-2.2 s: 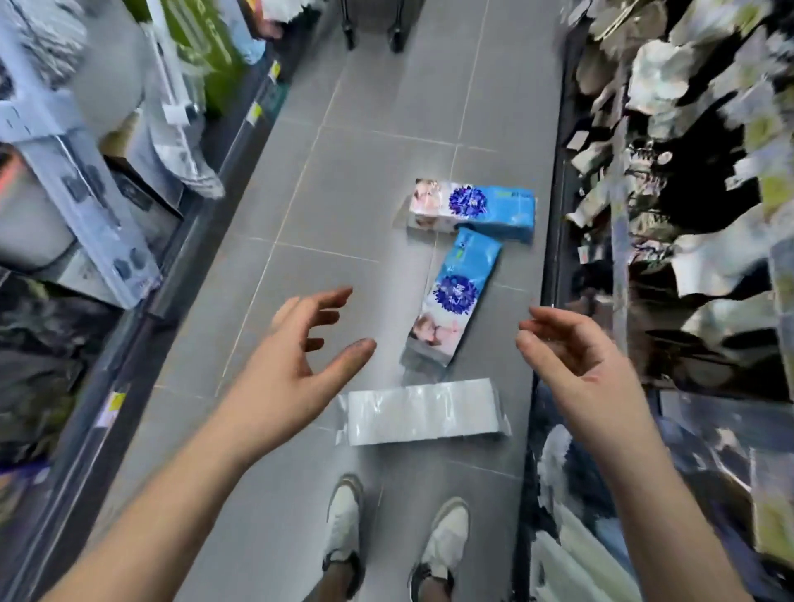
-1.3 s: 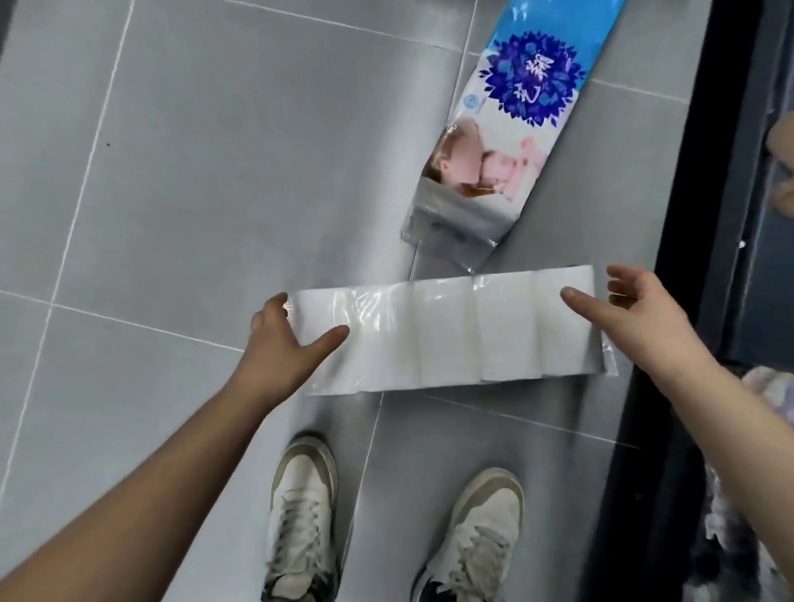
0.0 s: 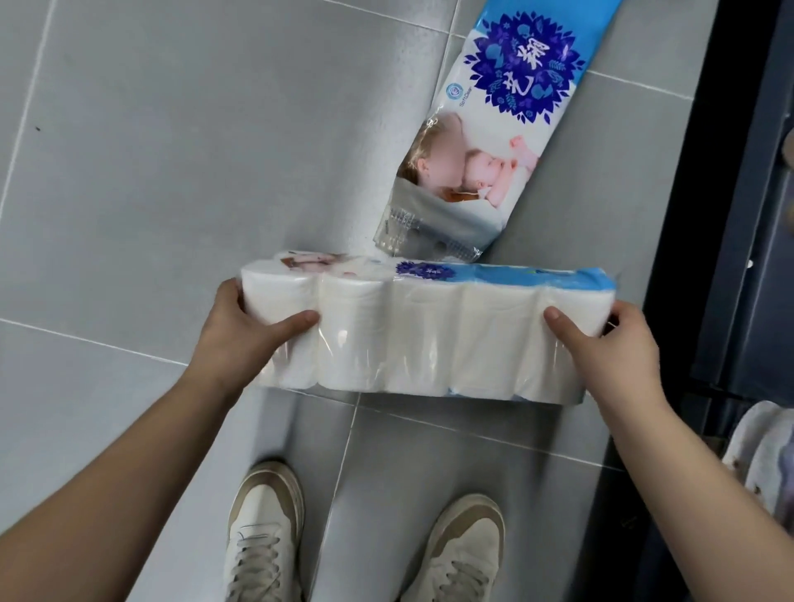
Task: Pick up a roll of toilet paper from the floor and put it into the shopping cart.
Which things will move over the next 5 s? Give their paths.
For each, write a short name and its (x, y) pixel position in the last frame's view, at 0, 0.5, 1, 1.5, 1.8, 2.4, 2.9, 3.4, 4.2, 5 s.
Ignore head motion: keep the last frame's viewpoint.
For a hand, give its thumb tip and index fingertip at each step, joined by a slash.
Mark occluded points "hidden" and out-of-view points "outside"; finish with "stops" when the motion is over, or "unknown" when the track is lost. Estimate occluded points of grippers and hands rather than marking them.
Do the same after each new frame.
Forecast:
blue and white toilet paper pack with a clear side: (428, 330) (435, 283) (435, 311) (425, 310) (425, 311) hidden hidden hidden hidden hidden
left hand: (315, 315)/(264, 280) (299, 309)/(235, 234) (322, 334)/(290, 234) (297, 335)/(302, 249) (247, 345)/(259, 225) unknown
right hand: (549, 310)/(590, 303) (554, 340)/(606, 320) (525, 382)/(596, 276) (527, 375)/(557, 287) (560, 402)/(602, 284) unknown

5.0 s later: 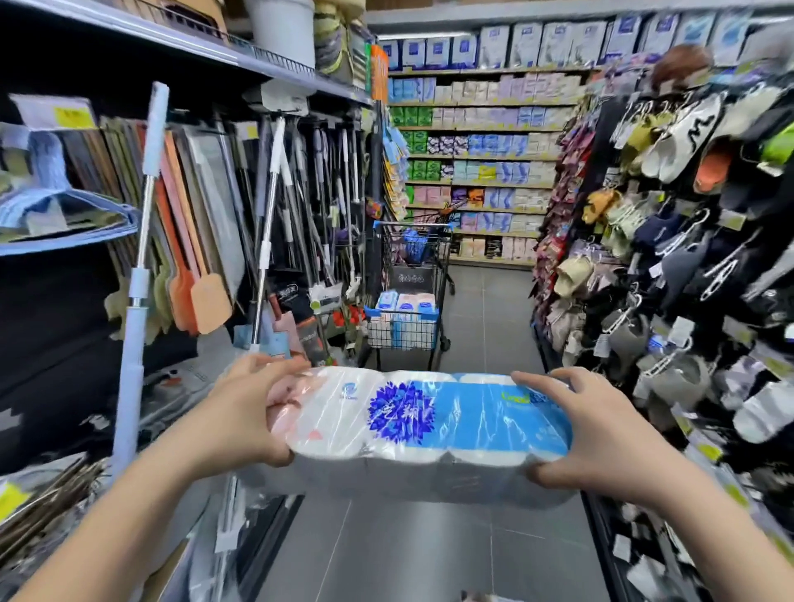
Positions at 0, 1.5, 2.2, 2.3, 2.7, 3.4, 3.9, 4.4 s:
blue and white toilet paper pack with a clear side: (413, 429) (448, 265) (482, 241) (481, 238) (467, 226) (431, 226) (420, 229) (402, 249)
left hand: (288, 457)/(314, 364) (403, 260)/(415, 240) (448, 236)/(455, 222) (449, 234)/(454, 220) (440, 228)/(441, 214) (423, 236)/(406, 225) (420, 242)/(400, 232) (404, 259)/(384, 252)
right hand: (528, 475)/(513, 374) (484, 272)/(488, 248) (514, 244)/(515, 227) (513, 239)/(512, 223) (497, 225)/(493, 213) (449, 225)/(432, 216) (432, 228)/(411, 221) (414, 245)/(394, 240)

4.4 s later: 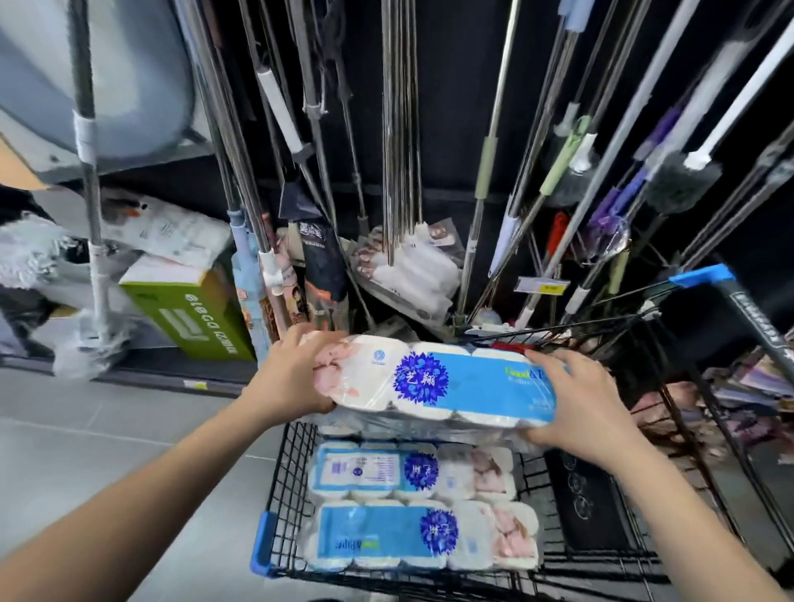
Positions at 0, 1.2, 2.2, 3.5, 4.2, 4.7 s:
left hand: (332, 405)/(343, 334) (352, 415)/(355, 360) (368, 358)/(347, 312) unknown
right hand: (515, 437)/(528, 354) (481, 416)/(486, 359) (474, 366)/(487, 310) outside unknown

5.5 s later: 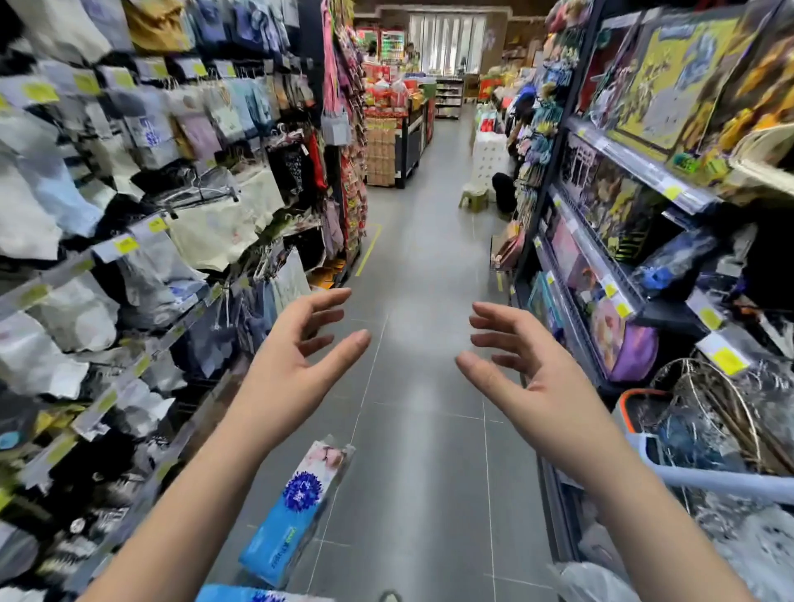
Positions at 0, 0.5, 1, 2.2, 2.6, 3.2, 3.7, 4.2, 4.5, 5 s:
blue and white printed toilet paper pack: (298, 506) (298, 506) (298, 506) (298, 506) (298, 506) (298, 506) (308, 507) (311, 510) (307, 504) (282, 487)
left hand: (364, 339)/(352, 296) (352, 231)/(340, 213) (279, 242)/(262, 228) (237, 396)/(221, 405) (259, 457)/(245, 469) (268, 514)/(248, 531) (267, 532)/(248, 565) (274, 531)/(257, 567) (273, 525)/(254, 560) (264, 523)/(237, 547)
right hand: (462, 357)/(472, 309) (418, 226)/(422, 204) (344, 211)/(335, 202) (290, 347)/(282, 340) (306, 408)/(303, 401) (313, 443)/(312, 433) (313, 455)/(320, 448) (315, 460)/(319, 449) (310, 455)/(313, 445) (300, 443)/(303, 434)

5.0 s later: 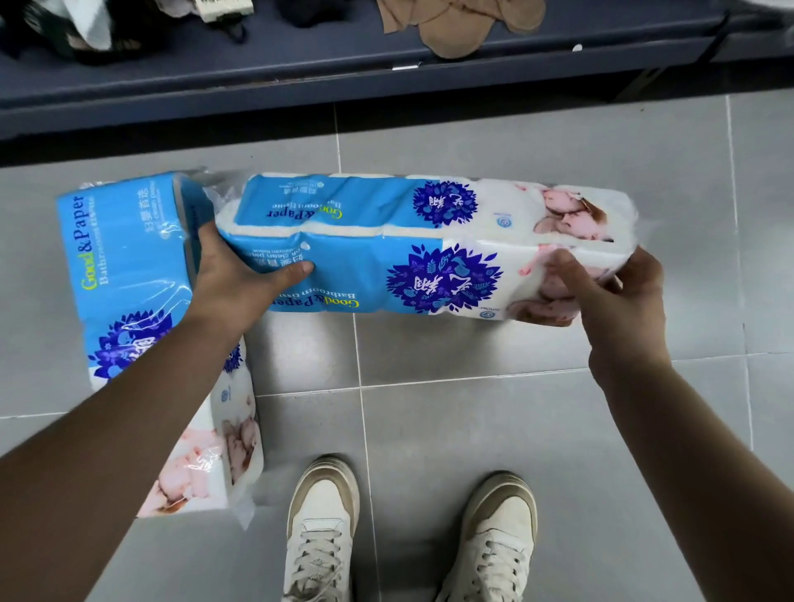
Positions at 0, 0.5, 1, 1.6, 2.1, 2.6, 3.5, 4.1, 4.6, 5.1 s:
blue and white printed toilet paper pack: (428, 246) (433, 270) (426, 281) (449, 149) hidden hidden hidden hidden hidden hidden
left hand: (307, 266)/(243, 226) (317, 308)/(246, 205) (302, 321)/(280, 226) (110, 290)/outside unknown
right hand: (556, 261)/(590, 249) (530, 327)/(635, 236) (542, 330)/(571, 249) (756, 295)/outside unknown

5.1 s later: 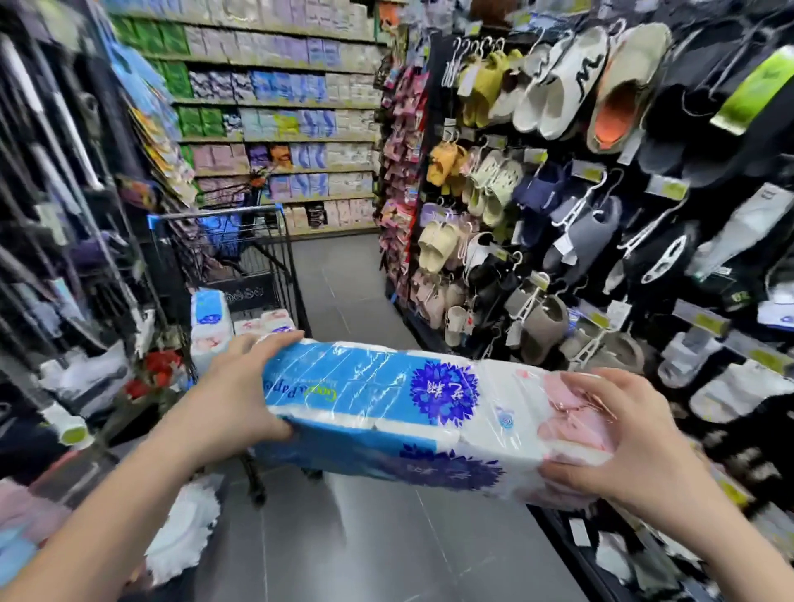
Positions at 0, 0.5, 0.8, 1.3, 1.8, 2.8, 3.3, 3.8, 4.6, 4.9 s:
blue and white printed toilet paper pack: (434, 416) (343, 332) (357, 290) (385, 247) (362, 228) (273, 224) (260, 237) (251, 270) (249, 306) (249, 312)
left hand: (290, 439)/(303, 333) (233, 358)/(233, 286) (269, 315)/(260, 258) (327, 266)/(310, 230) (314, 247)/(297, 219) (259, 247)/(218, 233) (275, 256)/(230, 255) (271, 285)/(228, 297) (270, 322)/(232, 332) (268, 327)/(230, 336)
right hand: (551, 481)/(553, 385) (426, 357)/(427, 299) (420, 308)/(419, 264) (433, 254)/(425, 227) (404, 230)/(396, 208) (303, 217)/(281, 206) (276, 228)/(242, 219) (264, 257)/(227, 252) (261, 295)/(225, 288) (261, 302)/(228, 296)

